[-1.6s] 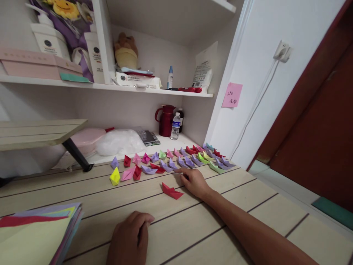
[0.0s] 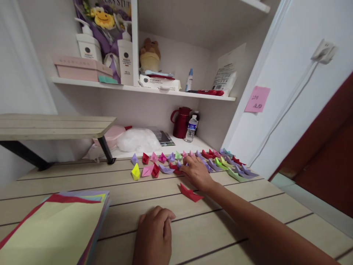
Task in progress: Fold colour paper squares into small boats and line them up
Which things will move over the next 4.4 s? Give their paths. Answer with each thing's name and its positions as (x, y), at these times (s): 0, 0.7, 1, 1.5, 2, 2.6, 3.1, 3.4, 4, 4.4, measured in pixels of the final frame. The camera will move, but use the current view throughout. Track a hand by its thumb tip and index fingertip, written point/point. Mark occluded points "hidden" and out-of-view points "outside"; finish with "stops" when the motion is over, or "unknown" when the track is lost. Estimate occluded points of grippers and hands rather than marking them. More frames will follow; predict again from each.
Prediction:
right hand: (181, 170)/(181, 174) (177, 173)/(176, 170) (170, 174)/(171, 171) (169, 172)/(172, 174) (172, 157)/(173, 161) (170, 176)/(169, 175) (169, 173)/(170, 175) (167, 172)/(170, 173) (166, 171)/(170, 174) (164, 165)/(167, 169)

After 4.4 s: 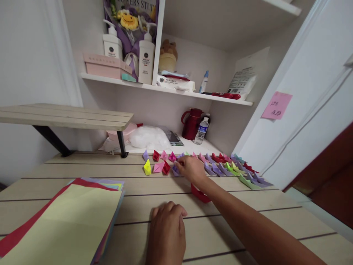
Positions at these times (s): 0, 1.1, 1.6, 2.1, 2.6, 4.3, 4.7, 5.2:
left hand: (175, 217)/(188, 219) (177, 223)/(189, 221) (176, 224)/(188, 221) (177, 225)/(189, 221) (177, 224)/(189, 221) (177, 207)/(181, 201) (172, 195)/(177, 192) (172, 188)/(178, 182)
right hand: (176, 163)/(178, 167) (156, 162)/(157, 158) (161, 157)/(163, 153) (158, 161)/(158, 157) (156, 162)/(157, 159) outside/(244, 257) (234, 217)/(221, 214) (232, 216)/(220, 210)

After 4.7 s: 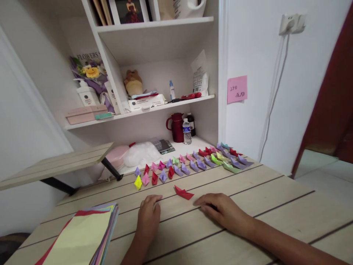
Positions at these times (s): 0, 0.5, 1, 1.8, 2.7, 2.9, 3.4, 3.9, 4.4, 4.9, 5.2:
red paper boat: (184, 194) (184, 194) (184, 194) (184, 194) (184, 194) (184, 194) (184, 192) (184, 193) (184, 192) (199, 183) (221, 176)
left hand: (157, 203)/(163, 199) (159, 197)/(166, 189) (159, 200)/(166, 186) (160, 201)/(167, 186) (166, 196)/(172, 190) (166, 196)/(172, 191) (166, 196)/(173, 186) (166, 196)/(174, 186) (164, 197)/(175, 186) (164, 191)/(171, 188) (164, 191)/(170, 188)
right hand: (204, 208)/(195, 208) (202, 207)/(195, 205) (202, 206)/(196, 205) (203, 209)/(197, 209) (206, 206)/(197, 193) (199, 202)/(192, 188) (195, 199)/(190, 191) (195, 197)/(191, 195) (194, 196)/(189, 195) (212, 187)/(207, 186) (232, 181)/(227, 180)

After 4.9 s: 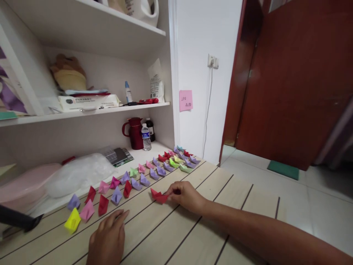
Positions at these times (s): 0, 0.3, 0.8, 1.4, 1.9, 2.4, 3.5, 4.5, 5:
red paper boat: (159, 197) (179, 182) (180, 176) stops
right hand: (172, 197)/(167, 198) (188, 185)/(184, 185) (189, 178)/(186, 178) (190, 178)/(186, 176) (194, 184)/(193, 185) (192, 185)/(188, 184) (192, 185)/(187, 184) (190, 183)/(188, 174) (188, 179)/(188, 175)

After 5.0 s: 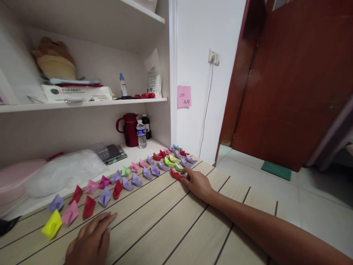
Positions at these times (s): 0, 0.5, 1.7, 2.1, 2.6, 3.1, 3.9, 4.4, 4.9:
left hand: (103, 227)/(113, 216) (104, 227)/(114, 215) (104, 227)/(113, 216) (103, 227)/(115, 216) outside/(114, 250) outside outside outside outside
right hand: (183, 180)/(182, 176) (182, 179)/(182, 178) (190, 167)/(187, 175) (176, 200)/(184, 203) (179, 207)/(176, 208) unknown

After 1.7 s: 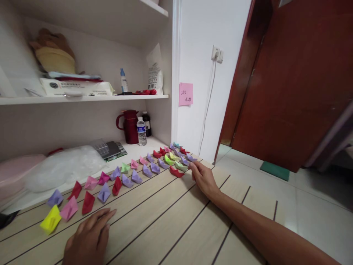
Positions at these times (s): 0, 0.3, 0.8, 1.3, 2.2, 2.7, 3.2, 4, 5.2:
left hand: (103, 222)/(113, 212) (102, 222)/(114, 212) (114, 264)/(113, 245) outside outside outside outside outside outside/(113, 262)
right hand: (190, 164)/(188, 172) (176, 197)/(184, 201) (179, 204)/(175, 205) unknown

